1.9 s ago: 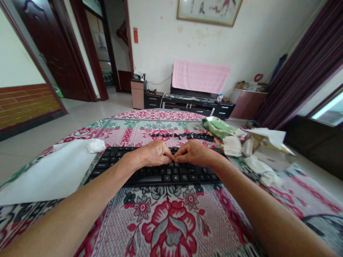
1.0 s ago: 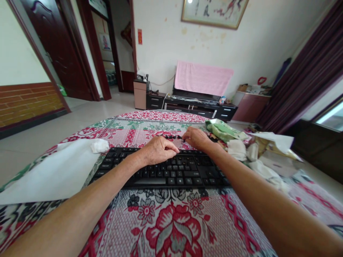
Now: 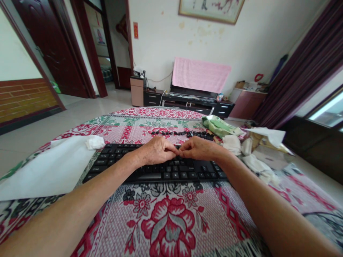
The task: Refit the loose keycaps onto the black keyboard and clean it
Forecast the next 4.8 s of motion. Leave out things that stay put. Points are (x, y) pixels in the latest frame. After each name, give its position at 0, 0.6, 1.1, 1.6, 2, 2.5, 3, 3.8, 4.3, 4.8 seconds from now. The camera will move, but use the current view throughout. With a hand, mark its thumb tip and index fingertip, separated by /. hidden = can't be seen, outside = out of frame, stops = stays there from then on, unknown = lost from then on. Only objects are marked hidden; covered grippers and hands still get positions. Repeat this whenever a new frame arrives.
black keycap: hidden hidden hidden hidden hidden hidden (189, 135) (190, 144) (197, 155) (194, 156)
left hand: (173, 155)/(180, 156) (175, 158)/(182, 159) (174, 158)/(182, 159) (178, 159)/(178, 159) (179, 157)/(179, 158) (178, 157)/(177, 158) stops
right hand: (182, 155)/(186, 162) (183, 156)/(182, 161) (183, 156)/(182, 161) (182, 156)/(185, 160) (181, 155)/(185, 159) (182, 157)/(182, 160) (193, 136)/(189, 133) (193, 146)/(188, 144) (203, 158)/(197, 157) (200, 159)/(194, 160)

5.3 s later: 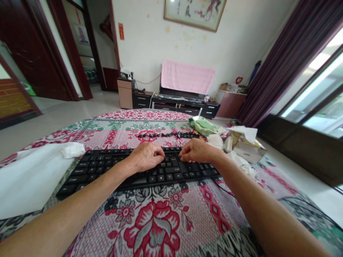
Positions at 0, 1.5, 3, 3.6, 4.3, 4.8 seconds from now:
black keycap: (179, 158) (184, 147) (184, 157) (185, 158) (185, 158) hidden
left hand: (162, 157)/(163, 159) (162, 157)/(163, 160) (163, 157)/(163, 159) (163, 158)/(163, 160) (163, 158)/(163, 159) (170, 145)/(171, 146)
right hand: (184, 159)/(181, 160) (185, 149)/(183, 149) (187, 157)/(184, 160) (187, 157)/(187, 160) (187, 158)/(187, 158) (188, 136)/(185, 138)

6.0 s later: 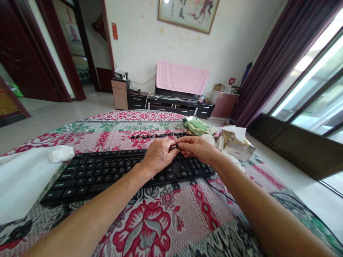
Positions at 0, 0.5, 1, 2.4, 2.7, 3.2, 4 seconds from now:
black keycap: (175, 146) (176, 149) (179, 149) (182, 158) hidden hidden hidden
black keycap: hidden hidden hidden hidden hidden (178, 136) (189, 154)
left hand: (178, 149)/(176, 148) (177, 152)/(177, 152) (175, 153)/(175, 154) (178, 159)/(180, 160) stops
right hand: (177, 146)/(175, 145) (179, 152)/(175, 149) (182, 144)/(177, 141) (186, 159)/(181, 159) (185, 140)/(183, 146) (180, 137)/(177, 136) (192, 156)/(191, 158)

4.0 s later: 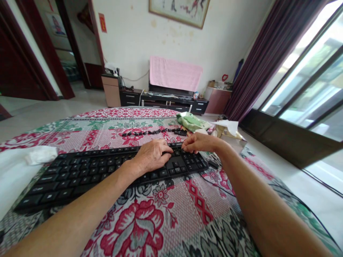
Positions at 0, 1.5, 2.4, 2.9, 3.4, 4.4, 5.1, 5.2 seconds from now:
right hand: (185, 151)/(185, 153) (183, 152)/(184, 154) (182, 151)/(187, 155) (182, 151)/(186, 155) (181, 150)/(184, 154) (183, 151)/(186, 155) (182, 138)/(184, 143) (182, 132)/(181, 136)

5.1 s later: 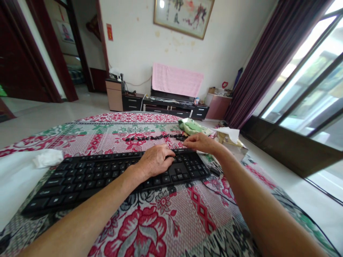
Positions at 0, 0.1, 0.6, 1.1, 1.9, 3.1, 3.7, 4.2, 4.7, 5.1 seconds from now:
black keycap: hidden hidden (177, 137) (185, 146) (188, 156) hidden hidden hidden hidden hidden
left hand: (173, 159)/(174, 158) (171, 154)/(173, 157) (166, 153)/(167, 156) (171, 152)/(171, 155) (184, 156)/(188, 156) (178, 154)/(187, 156) (179, 145)/(183, 146) (179, 146)/(181, 146) unknown
right hand: (185, 144)/(186, 150) (184, 138)/(183, 142) (179, 139)/(177, 138) (187, 149)/(184, 147) (193, 159)/(186, 158) (190, 146)/(186, 147) (181, 141)/(181, 139) (181, 140)/(181, 139) (178, 140)/(179, 140) (179, 140)/(180, 142)

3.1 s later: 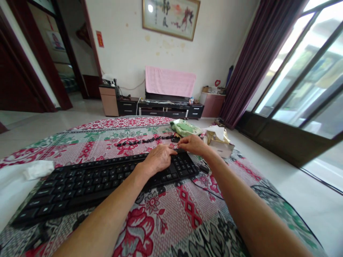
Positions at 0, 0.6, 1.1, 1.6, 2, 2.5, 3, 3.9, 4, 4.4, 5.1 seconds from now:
left hand: (168, 155)/(178, 156) (171, 146)/(175, 146) (171, 147)/(173, 147) unknown
right hand: (180, 146)/(177, 147) (173, 142)/(172, 140) (172, 141)/(173, 140) (170, 142)/(171, 141) (169, 141)/(171, 143) (169, 144)/(170, 146) (171, 140)/(169, 138) (170, 140)/(166, 139) (169, 138)/(165, 136) (175, 140)/(173, 138) (172, 146)/(170, 144)

